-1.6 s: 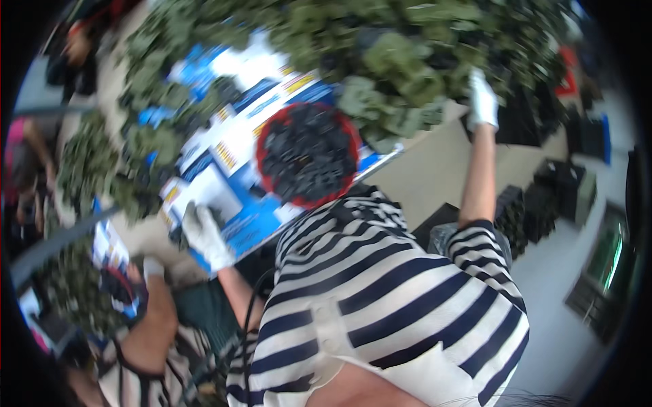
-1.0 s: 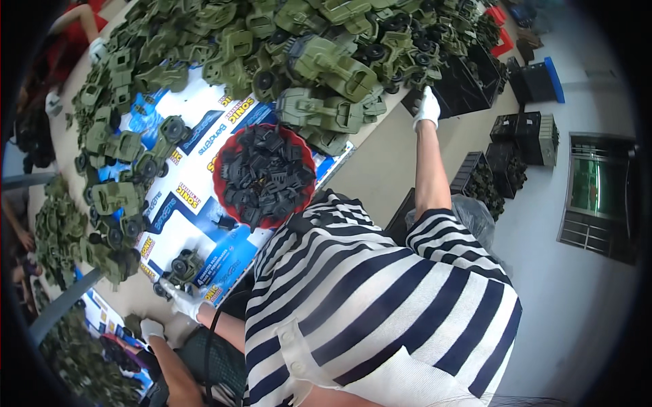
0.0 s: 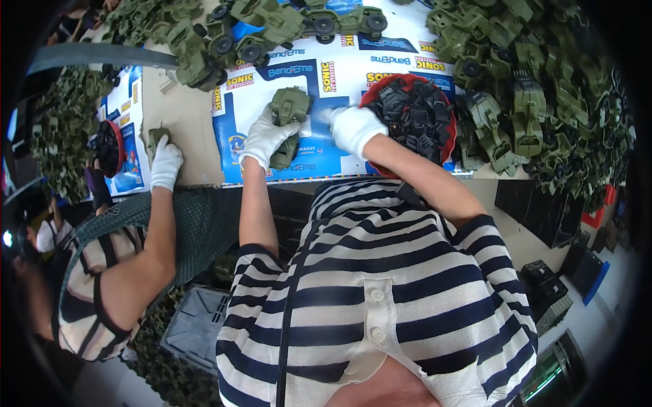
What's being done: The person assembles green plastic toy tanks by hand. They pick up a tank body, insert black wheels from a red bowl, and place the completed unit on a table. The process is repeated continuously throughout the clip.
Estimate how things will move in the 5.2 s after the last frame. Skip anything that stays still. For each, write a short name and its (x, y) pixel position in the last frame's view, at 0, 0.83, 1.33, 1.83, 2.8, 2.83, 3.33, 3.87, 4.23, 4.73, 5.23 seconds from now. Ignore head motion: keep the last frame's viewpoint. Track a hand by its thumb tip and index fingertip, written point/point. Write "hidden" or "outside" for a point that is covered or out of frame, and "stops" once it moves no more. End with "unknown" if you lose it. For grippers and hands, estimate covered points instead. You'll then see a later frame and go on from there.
green toy jeep: (286, 124) (332, 147) (340, 144) (348, 150) (354, 140) (357, 136) (368, 145) (366, 155) (366, 155) (344, 104) (543, 193)
black plastic grille piece: (324, 119) (382, 96) (375, 83) (376, 88) (370, 77) (369, 74) (366, 90) (358, 108) (352, 101) hidden hidden
left hand: (297, 127)/(279, 106) (349, 156)/(336, 111) (359, 146)/(350, 110) (366, 150)/(362, 126) (373, 134)/(369, 110) (375, 129)/(367, 105) (369, 138)/(351, 77) (370, 131)/(348, 97) (363, 123)/(344, 88) (317, 89)/(292, 49) (349, 105)/(330, 89)
right hand: (334, 122)/(328, 111) (387, 87)/(375, 98) (386, 91)/(374, 76) (397, 98)/(376, 80) (398, 85)/(376, 73) (396, 80)/(374, 71) (386, 87)/(370, 83) (369, 114)/(366, 99) (360, 105)/(356, 90) (378, 140)/(372, 108) (531, 225)/(531, 204)

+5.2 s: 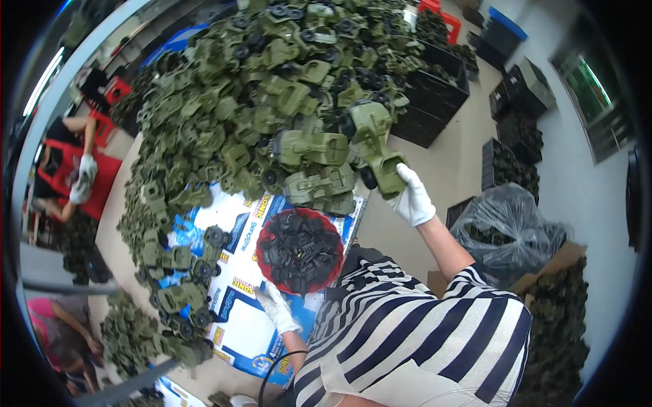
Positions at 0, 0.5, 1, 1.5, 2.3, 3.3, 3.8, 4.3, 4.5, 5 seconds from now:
green toy jeep: (375, 148) (419, 85) outside hidden hidden hidden hidden hidden hidden hidden
green toy jeep: hidden hidden (246, 293) (246, 293) (246, 293) (265, 309) (266, 323) (267, 322) stops
black plastic grille piece: hidden hidden hidden hidden hidden hidden (253, 240) (239, 274) (235, 289) (241, 283)
left hand: (268, 284)/(255, 287) (263, 272)/(260, 275) (232, 271)/(225, 277) (262, 241)/(257, 244) (280, 295)/(289, 295) (266, 309)/(242, 323) (254, 322)/(241, 308) (260, 316)/(240, 306) (260, 320)/(242, 302) (256, 321)/(241, 303)
right hand: (401, 169)/(385, 162) (433, 95)/(422, 93) outside outside (387, 72)/(379, 67) (298, 240)/(303, 230) (253, 249)/(246, 233) (235, 273)/(230, 263) (233, 284)/(226, 279) (244, 283)/(237, 283)

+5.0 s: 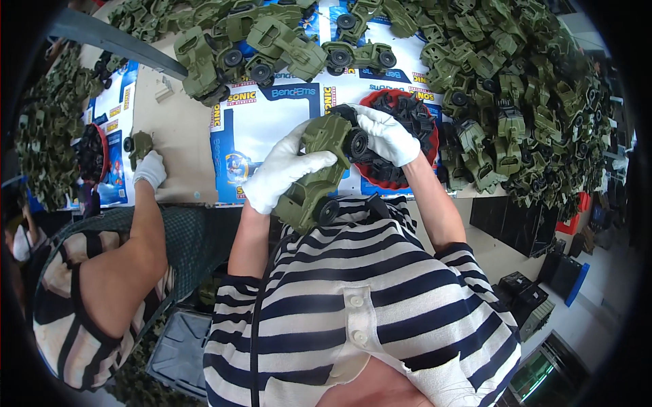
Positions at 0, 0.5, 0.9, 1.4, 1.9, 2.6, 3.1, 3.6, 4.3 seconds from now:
green toy jeep: (320, 171) (321, 172) (341, 168) (341, 178) (317, 156) (317, 156) (317, 156) (311, 154) (470, 171)
black plastic grille piece: (344, 112) (342, 116) (335, 118) (334, 129) (305, 123) (305, 123) (305, 123) hidden hidden
left hand: (334, 159)/(331, 126) (338, 161)/(331, 126) (359, 163)/(317, 101) (338, 138)/(330, 123) (261, 132)/(232, 98) (226, 135)/(181, 94) (265, 151)/(229, 126) (320, 150)/(313, 140) (451, 169)/(446, 132)
right hand: (359, 120)/(343, 107) (360, 126)/(342, 112) (353, 104)/(335, 110) (345, 133)/(340, 123) (331, 95)/(325, 56) (374, 39)/(357, 10) (357, 129)/(350, 93) (315, 174)/(318, 153) (471, 216)/(474, 182)

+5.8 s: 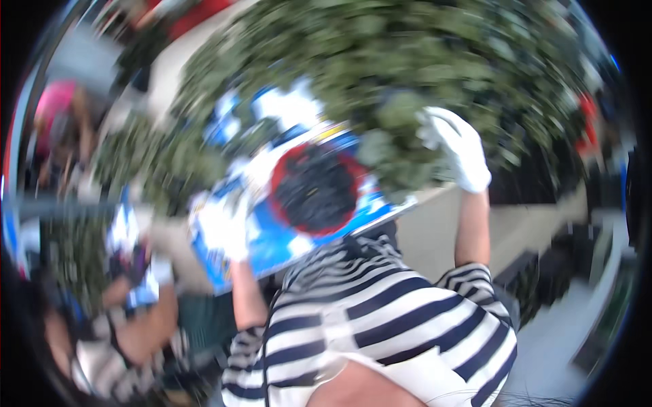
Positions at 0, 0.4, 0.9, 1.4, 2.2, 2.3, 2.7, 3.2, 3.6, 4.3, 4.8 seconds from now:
green toy jeep: (195, 168) (195, 168) (206, 167) (235, 238) (244, 254) (244, 255) (234, 261) (231, 261) (244, 248) (242, 253) (291, 103)
black plastic grille piece: hidden hidden hidden (306, 158) (274, 168) (262, 190) (259, 198) (257, 199) (255, 193) (245, 211) hidden
left hand: (243, 202)/(239, 194) (207, 179)/(190, 185) (214, 176)/(217, 147) (251, 233)/(236, 230) (263, 242)/(257, 221) (264, 245)/(260, 222) (261, 246)/(259, 222) (259, 242)/(259, 221) (272, 232)/(246, 205) (231, 217)/(237, 209) (212, 207)/(203, 203)
right hand: (437, 123)/(426, 112) (315, 208)/(312, 197) (319, 193)/(318, 184) (306, 175)/(307, 168) (285, 181)/(276, 171) (276, 197)/(263, 187) (267, 207)/(259, 191) (267, 200)/(258, 195) (260, 187)/(254, 194) (246, 225)/(245, 200) (321, 125)/(355, 95)

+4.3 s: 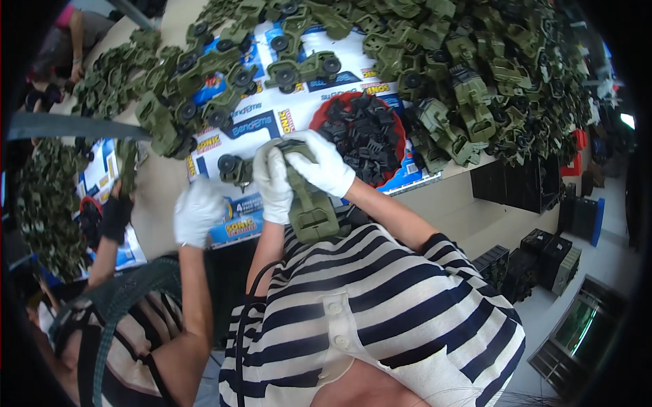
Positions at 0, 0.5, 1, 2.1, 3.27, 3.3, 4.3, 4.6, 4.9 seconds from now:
green toy jeep: (305, 191) (412, 47) (409, 58) stops
green toy jeep: (240, 171) (240, 171) (254, 160) (266, 165) (284, 182) (285, 182) (304, 182) (313, 193) (322, 179)
black plastic grille piece: hidden hidden hidden (336, 127) (306, 122) (307, 123) (293, 137) (298, 150) (313, 131)
left hand: (270, 151)/(275, 143) (238, 138)/(223, 132) (252, 163)/(207, 176) (270, 166)/(239, 163) (302, 178)/(290, 138) (304, 178)/(293, 138) (296, 180)/(282, 130) (295, 158)/(289, 144) (292, 148)/(299, 122)
right hand: (290, 162)/(293, 132) (395, 76)/(430, 61) (336, 133)/(340, 114) (337, 136)/(343, 128) (320, 122)/(305, 111) (320, 124)/(304, 115) (306, 156)/(295, 126) (301, 156)/(301, 142) (325, 120)/(317, 119)

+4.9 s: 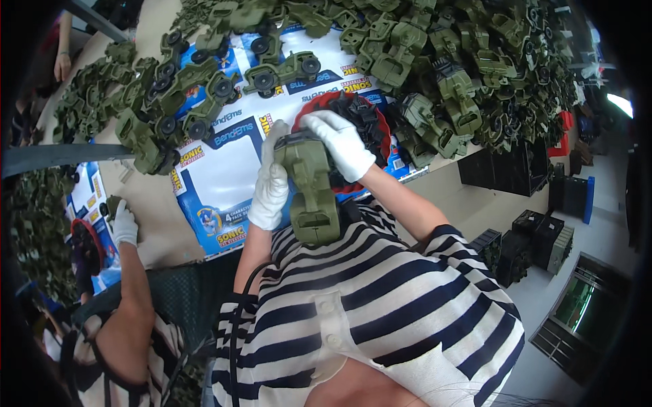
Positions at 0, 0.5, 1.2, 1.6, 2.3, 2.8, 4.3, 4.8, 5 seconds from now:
green toy jeep: (309, 188) (310, 167) (327, 41) stops
green toy jeep: (283, 73) (283, 73) (267, 94) (249, 176) (255, 202) (277, 200) (289, 201) (274, 113) (279, 96)
black plastic grille piece: hidden hidden hidden (317, 114) (309, 132) (280, 140) (273, 156) hidden hidden
left hand: (275, 160)/(281, 130) (230, 150)/(235, 149) (254, 124)/(252, 103) (266, 210)/(242, 184) (270, 196)/(257, 168) (289, 192)/(286, 166) (256, 165)/(261, 156) (241, 80)/(239, 76) (242, 83)/(220, 67)
right hand: (306, 126)/(298, 126) (306, 147)/(295, 149) (351, 108)/(353, 100) (315, 122)/(325, 111) (306, 136)/(310, 129) (297, 145)/(281, 133) (272, 173)/(270, 152) (321, 139)/(322, 122) (321, 143)/(324, 131)

